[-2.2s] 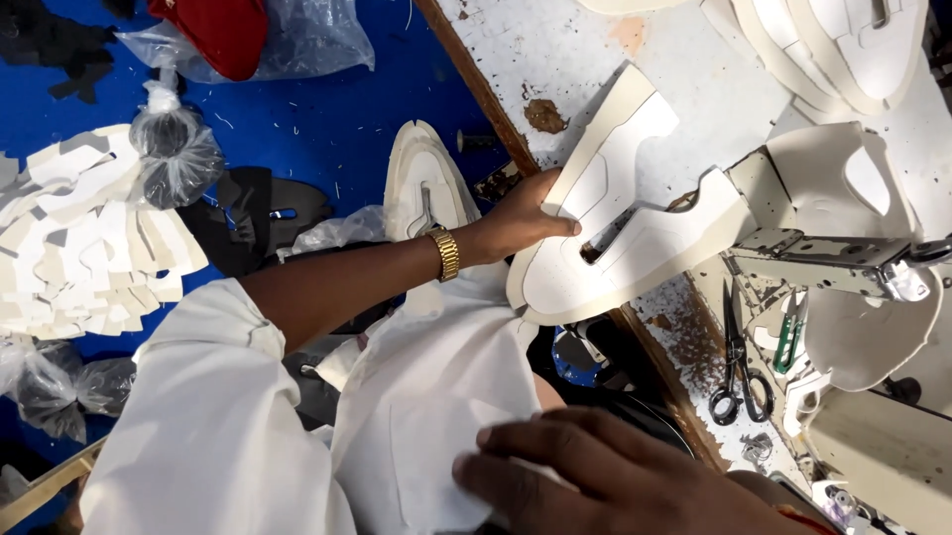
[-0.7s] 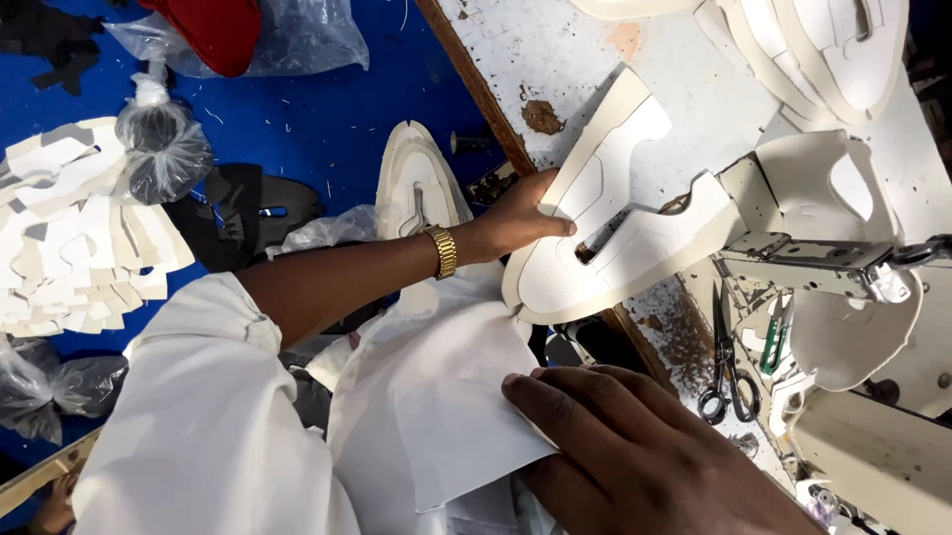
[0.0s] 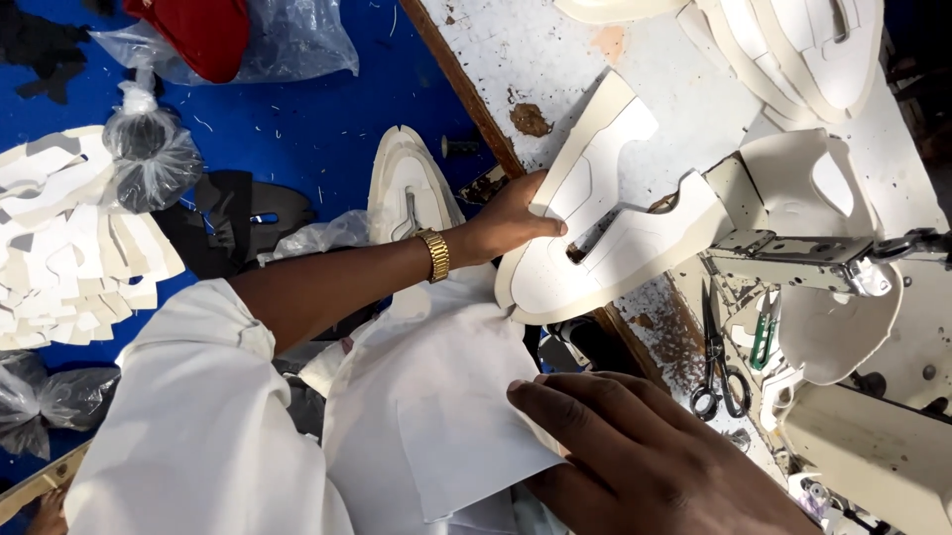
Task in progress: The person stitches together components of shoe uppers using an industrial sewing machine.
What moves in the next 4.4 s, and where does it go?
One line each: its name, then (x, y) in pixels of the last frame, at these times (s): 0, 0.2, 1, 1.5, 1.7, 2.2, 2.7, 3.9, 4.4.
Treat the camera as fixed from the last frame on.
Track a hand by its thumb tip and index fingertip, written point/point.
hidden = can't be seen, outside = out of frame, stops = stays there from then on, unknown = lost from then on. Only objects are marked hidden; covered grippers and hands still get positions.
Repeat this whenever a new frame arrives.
white and cream shoe upper: (607, 223) (603, 219) (588, 234) (606, 223) (604, 224) (600, 227) (618, 247) (638, 340) (687, 331)
left hand: (564, 231)/(571, 190) (560, 227)/(570, 187) (557, 258)/(566, 222) (575, 248)/(580, 181) (574, 246)/(592, 203) (568, 244)/(580, 237) (579, 273)/(599, 267) (619, 340)/(645, 346) (689, 328)/(708, 341)
right hand: (559, 487)/(592, 471) (569, 508)/(568, 466) (617, 261)/(648, 225) (613, 211)/(669, 178) (615, 208)/(666, 172) (610, 207)/(652, 170) (625, 246)/(642, 216) (671, 351)/(703, 321) (736, 367)/(761, 340)

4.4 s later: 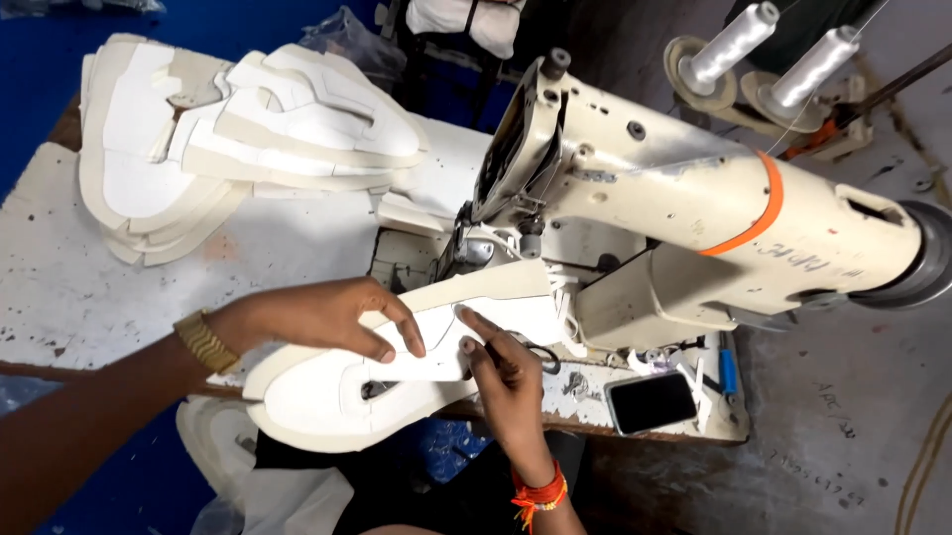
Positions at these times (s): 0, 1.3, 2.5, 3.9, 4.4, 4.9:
white and cream shoe upper: (409, 364) (384, 315) (399, 302) (464, 308) (469, 299) (474, 291)
left hand: (394, 369)/(421, 358) (381, 293)/(407, 292) (392, 286)/(416, 276) (444, 297)/(451, 275) (455, 309)/(457, 279) (455, 301)/(457, 275)
right hand: (467, 347)/(464, 314) (454, 297)/(453, 264) (429, 296)/(453, 251) (570, 332)/(555, 281) (515, 325)/(543, 278) (510, 328)/(535, 291)

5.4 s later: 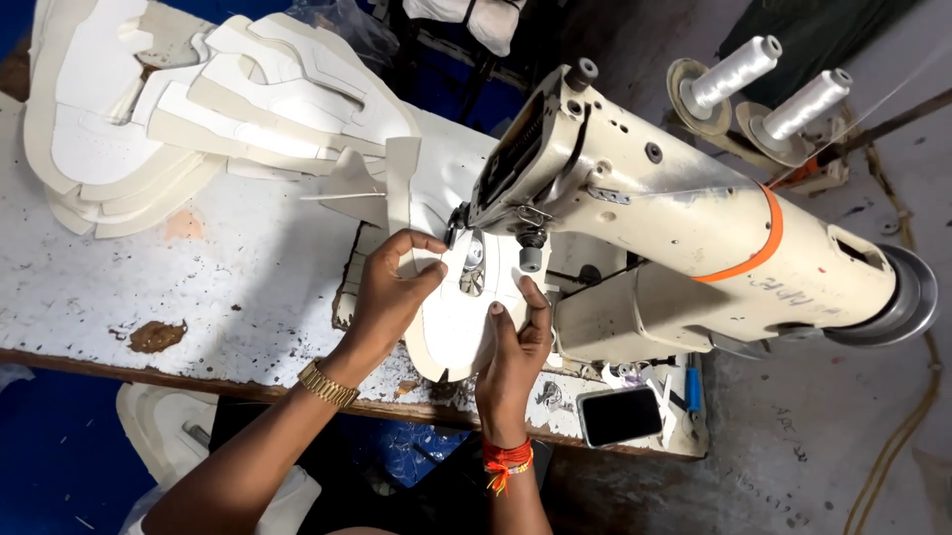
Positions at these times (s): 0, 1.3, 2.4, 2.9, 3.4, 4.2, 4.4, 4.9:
white and cream shoe upper: (461, 267) (465, 246) (422, 237) stops
white and cream shoe upper: (351, 186) (351, 186) (351, 186) (259, 259) (264, 250) (280, 246) stops
black scissors: (518, 379) (518, 379) (452, 380) (421, 404) (355, 378) (354, 348) (361, 347) (361, 343)
left hand: (445, 270)/(445, 256) (464, 260)/(450, 216) (425, 291)/(385, 239) (334, 252)/(335, 236) (341, 262)/(341, 234) stops
right hand: (498, 306)/(522, 277) outside/(938, 303) (519, 403)/(521, 361) (474, 429)/(476, 386) (417, 394)/(422, 336) (402, 386)/(403, 321) stops

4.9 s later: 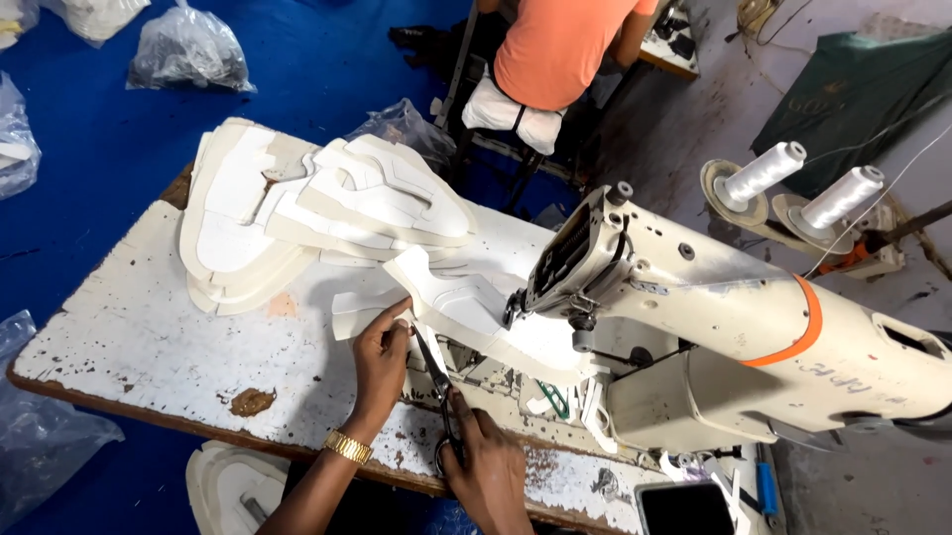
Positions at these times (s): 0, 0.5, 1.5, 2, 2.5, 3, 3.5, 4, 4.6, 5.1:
white and cream shoe upper: (483, 309) (483, 309) (483, 309) (483, 309) (485, 320) (453, 354) (451, 366) (486, 359) (486, 361) (495, 343)
white and cream shoe upper: (367, 309) (369, 310) (364, 84) (395, 201) (407, 189) stops
black scissors: (442, 392) (440, 393) (472, 420) (487, 445) (548, 458) stops
left hand: (404, 328)/(408, 299) (405, 332)/(411, 302) (383, 111)/(384, 78) (421, 252)/(414, 226) (504, 306)/(511, 301) (490, 319)/(480, 324) (490, 311)/(486, 313) (496, 331)/(492, 313) (493, 339)/(492, 316) (497, 316)/(497, 295)
right hand: (452, 452)/(463, 391) (448, 452)/(460, 387) (481, 466)/(489, 419) (484, 478)/(498, 432) (556, 433)/(563, 391) (527, 372)/(528, 328) (527, 367)/(526, 317) (552, 365)/(532, 309) (536, 373)/(521, 336) (530, 359)/(526, 312)

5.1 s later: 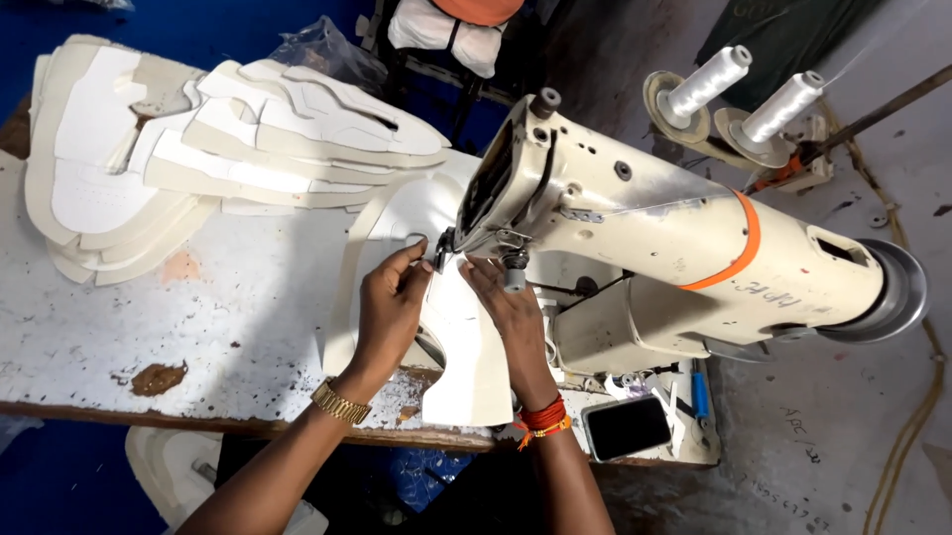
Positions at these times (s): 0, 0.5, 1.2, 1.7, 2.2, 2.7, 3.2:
white and cream shoe upper: (428, 297) (429, 287) (422, 293) (418, 295) (413, 282) (435, 270) (437, 269)
left hand: (431, 267)/(430, 244) (428, 289)/(422, 254) (426, 275)/(430, 241) (416, 307)/(391, 253) (413, 278)/(405, 243) (425, 250)/(451, 239) (429, 250)/(447, 234)
right hand: (469, 311)/(461, 261) (473, 314)/(462, 267) (468, 316)/(463, 268) (467, 326)/(452, 276) (457, 328)/(453, 269) (448, 336)/(449, 285) (465, 337)/(463, 280)

